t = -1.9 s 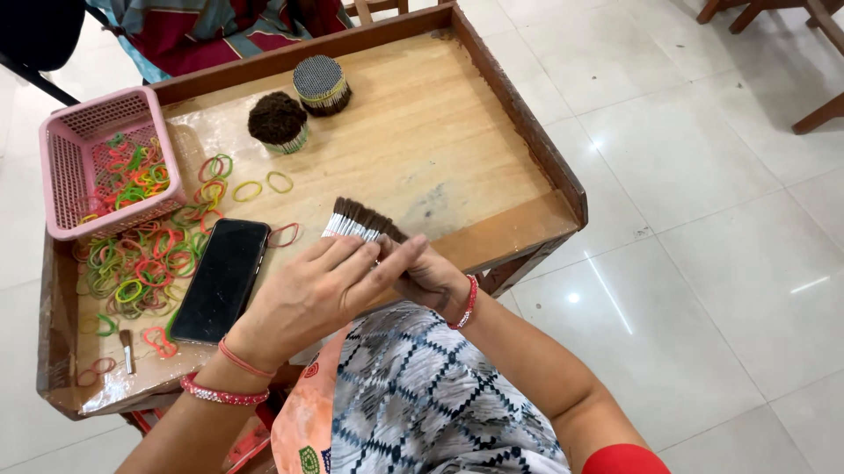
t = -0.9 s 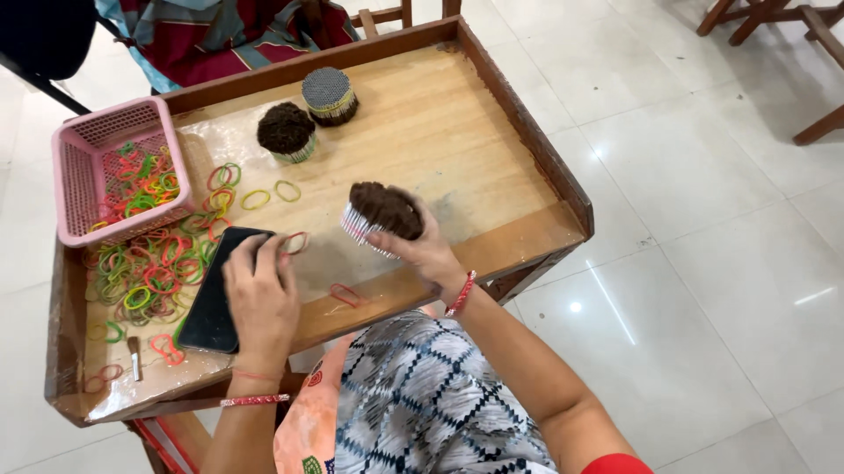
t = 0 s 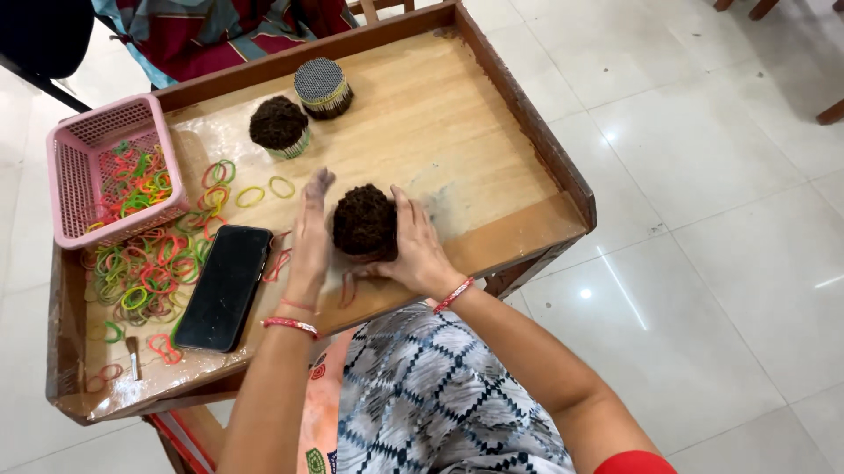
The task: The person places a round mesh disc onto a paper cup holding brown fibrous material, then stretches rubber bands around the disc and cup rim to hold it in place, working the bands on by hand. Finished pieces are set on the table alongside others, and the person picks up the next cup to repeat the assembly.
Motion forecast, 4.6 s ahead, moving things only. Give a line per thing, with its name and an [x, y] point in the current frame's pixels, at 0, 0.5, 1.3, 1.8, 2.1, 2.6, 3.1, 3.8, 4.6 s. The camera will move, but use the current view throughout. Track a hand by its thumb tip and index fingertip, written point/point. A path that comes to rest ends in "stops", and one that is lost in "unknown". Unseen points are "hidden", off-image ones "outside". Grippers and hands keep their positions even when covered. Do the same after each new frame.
brush bundle with red bands: [364, 222] [387, 233] [383, 226] [357, 233] [357, 233] [357, 233] [360, 232] [353, 232] [338, 238]
red rubber band: [347, 290] [347, 290] [347, 290] [347, 290] [358, 304] [376, 328] hidden hidden hidden
left hand: [313, 187]/[322, 166] [376, 188]/[359, 152] [366, 196]/[360, 171] [309, 223]/[303, 207] [334, 288]/[318, 259] [342, 349]/[353, 338] [314, 242]/[327, 213] [354, 267]/[314, 212] [278, 271]/[269, 248]
right hand: [367, 266]/[397, 186] [383, 261]/[388, 199] [404, 188]/[386, 182] [416, 192]/[407, 176] [378, 265]/[380, 239] [430, 302]/[421, 295] [398, 242]/[382, 203] [366, 266]/[361, 188] [343, 278]/[349, 205]

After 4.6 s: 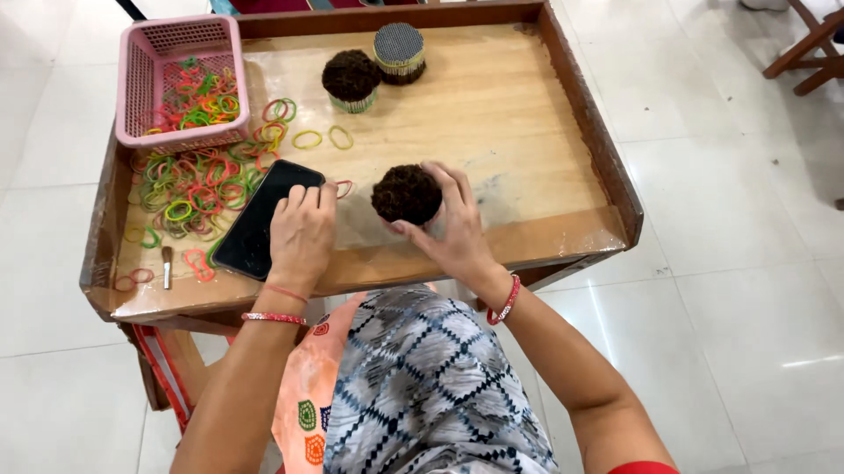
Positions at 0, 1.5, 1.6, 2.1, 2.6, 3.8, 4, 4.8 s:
brush bundle with red bands: [406, 196] [397, 206] [401, 201] [407, 181] [411, 165] [437, 211] [440, 241] [445, 261]
left hand: [333, 216]/[331, 192] [358, 235]/[355, 220] [351, 265]/[351, 250] [340, 289]/[343, 278] [323, 314]/[326, 302] [318, 247]/[315, 230] [397, 275]/[370, 196] [355, 217]/[353, 207]
right hand: [399, 236]/[427, 166] [394, 244]/[386, 165] [390, 229]/[386, 171] [394, 211]/[412, 134] [393, 193]/[410, 123] [468, 181]/[420, 173] [482, 206]/[421, 202] [484, 234]/[426, 226]

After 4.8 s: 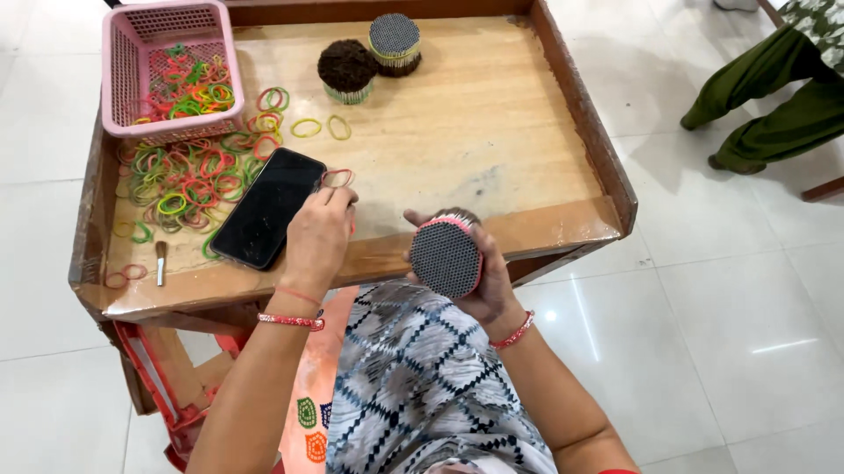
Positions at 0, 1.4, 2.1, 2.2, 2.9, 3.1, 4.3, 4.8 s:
brush bundle with red bands: [446, 254] [445, 277] [458, 258] [456, 259] [436, 275] [448, 261] [461, 166] [431, 156]
red rubber band: hidden [447, 242] [393, 264] [385, 267] [330, 289] [380, 296] hidden hidden
left hand: [352, 210]/[350, 200] [467, 329]/[450, 235] [463, 328]/[471, 309] [464, 328]/[472, 311] [330, 289]/[303, 239] [404, 322]/[347, 235] [376, 303]/[371, 298] [257, 152]/[256, 145]
right hand: [486, 226]/[426, 219] [471, 266]/[438, 240] [509, 241]/[452, 228] [508, 245]/[450, 230] [498, 261]/[435, 224] [490, 273]/[458, 210] [443, 216]/[441, 133] [417, 182]/[418, 131]

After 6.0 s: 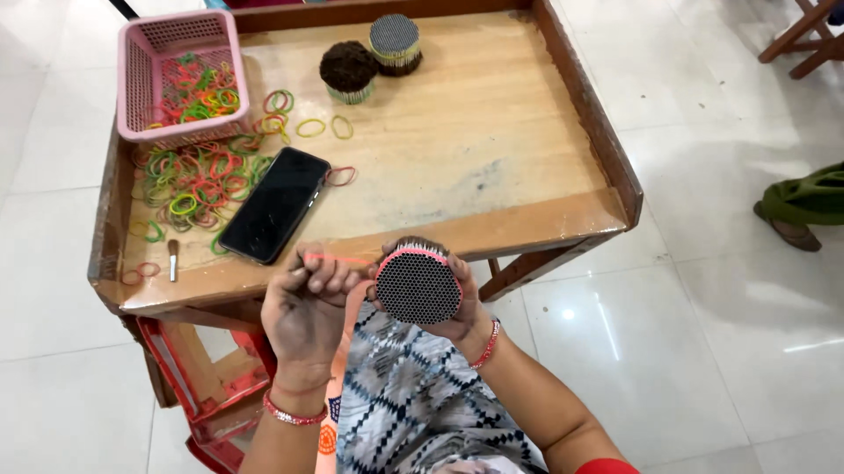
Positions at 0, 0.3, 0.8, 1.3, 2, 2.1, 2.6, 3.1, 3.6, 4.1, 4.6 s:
brush bundle with red bands: [418, 280] [439, 274] [465, 271] [489, 235] [472, 256] [449, 274] [428, 303] [452, 163] [447, 145] [445, 219] [472, 239]
red rubber band: [353, 273] [389, 294] [428, 306] [465, 317] [413, 296] [397, 281] [399, 249] hidden hidden hidden hidden
yellow rubber band: [310, 128] [310, 128] [310, 128] [310, 128] [310, 128] [310, 128] [310, 128] [310, 128] [344, 164] [385, 206] [431, 220]
left hand: [312, 272]/[319, 263] [414, 324]/[369, 247] [451, 333]/[412, 287] [444, 365]/[432, 356] [446, 341]/[385, 232] [442, 332]/[384, 235] [405, 300]/[400, 244] [364, 269]/[364, 272] [329, 137]/[324, 131] [363, 209]/[371, 204] [450, 297]/[425, 213]
right hand: [456, 257]/[387, 247] [463, 270]/[424, 236] [494, 253]/[441, 239] [526, 230]/[478, 203] [471, 299]/[470, 209] [450, 331]/[456, 218] [420, 355]/[412, 260] [447, 205]/[439, 129] [434, 176]/[442, 136] [478, 204]/[410, 198] [487, 247]/[458, 209]

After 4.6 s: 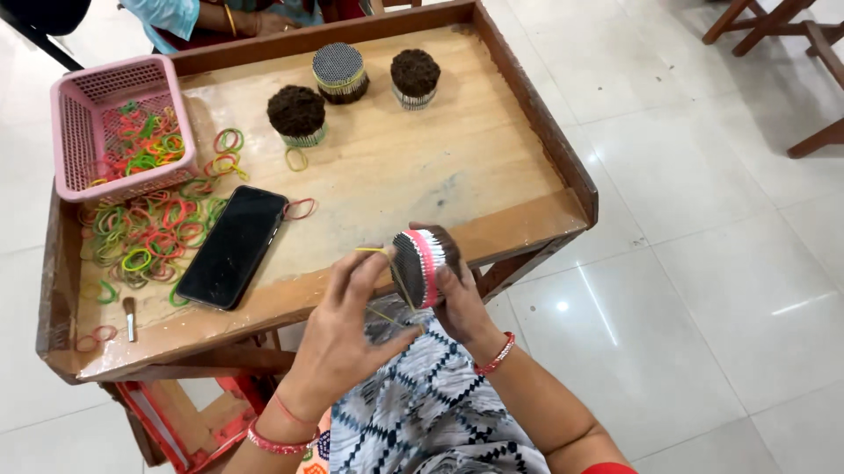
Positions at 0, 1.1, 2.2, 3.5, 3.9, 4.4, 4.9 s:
brush bundle with red bands: [425, 265] [477, 238] [406, 317] [477, 109] stops
brush bundle with green bands: [297, 115] [297, 115] [297, 115] [385, 200] [364, 203] stops
yellow rubber band: [376, 253] [399, 318] [383, 272] hidden hidden hidden hidden
yellow rubber band: hidden hidden [236, 170] [236, 170] [246, 167] [307, 169] [384, 297]
left hand: [411, 325]/[374, 244] [276, 402]/[307, 399] [381, 310]/[381, 261] [394, 237]/[370, 155] [231, 156]/[233, 150] [300, 174]/[294, 156] [333, 297]/[345, 277]
right hand: [446, 268]/[417, 230] [536, 234]/[474, 200] [407, 366]/[392, 275] [393, 249]/[376, 147] [366, 243]/[353, 171] [356, 203]/[356, 163] [443, 273]/[435, 267]

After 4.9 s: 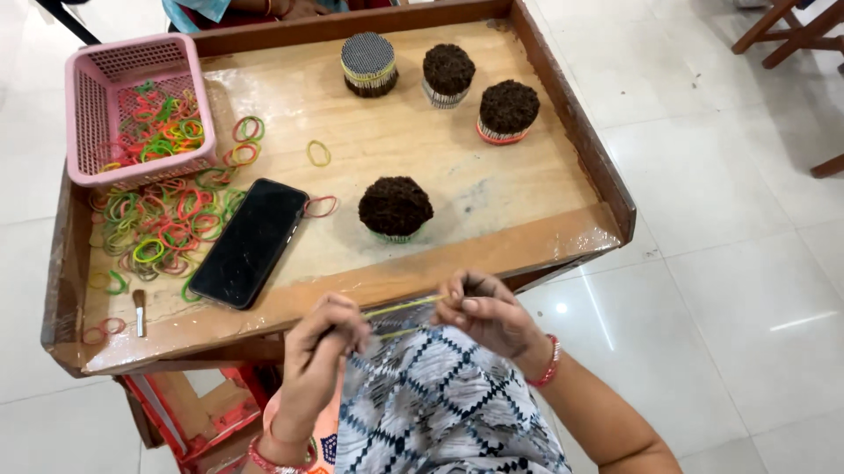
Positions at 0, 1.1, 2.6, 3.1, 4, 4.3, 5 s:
brush bundle with green bands: [394, 208] [394, 209] [387, 208] [383, 207] [390, 193] [387, 186] [388, 184]
left hand: [347, 312]/[361, 293] [348, 207]/[358, 185] [341, 210]/[355, 186] [347, 241]/[340, 235] [338, 293]/[336, 286] [343, 333]/[341, 323] [345, 363]/[343, 350]
right hand: [466, 294]/[458, 287] [423, 239]/[415, 188] [419, 233]/[413, 189] [376, 243]/[379, 165] [374, 215]/[415, 128] [375, 219]/[366, 160] [372, 199]/[378, 151]

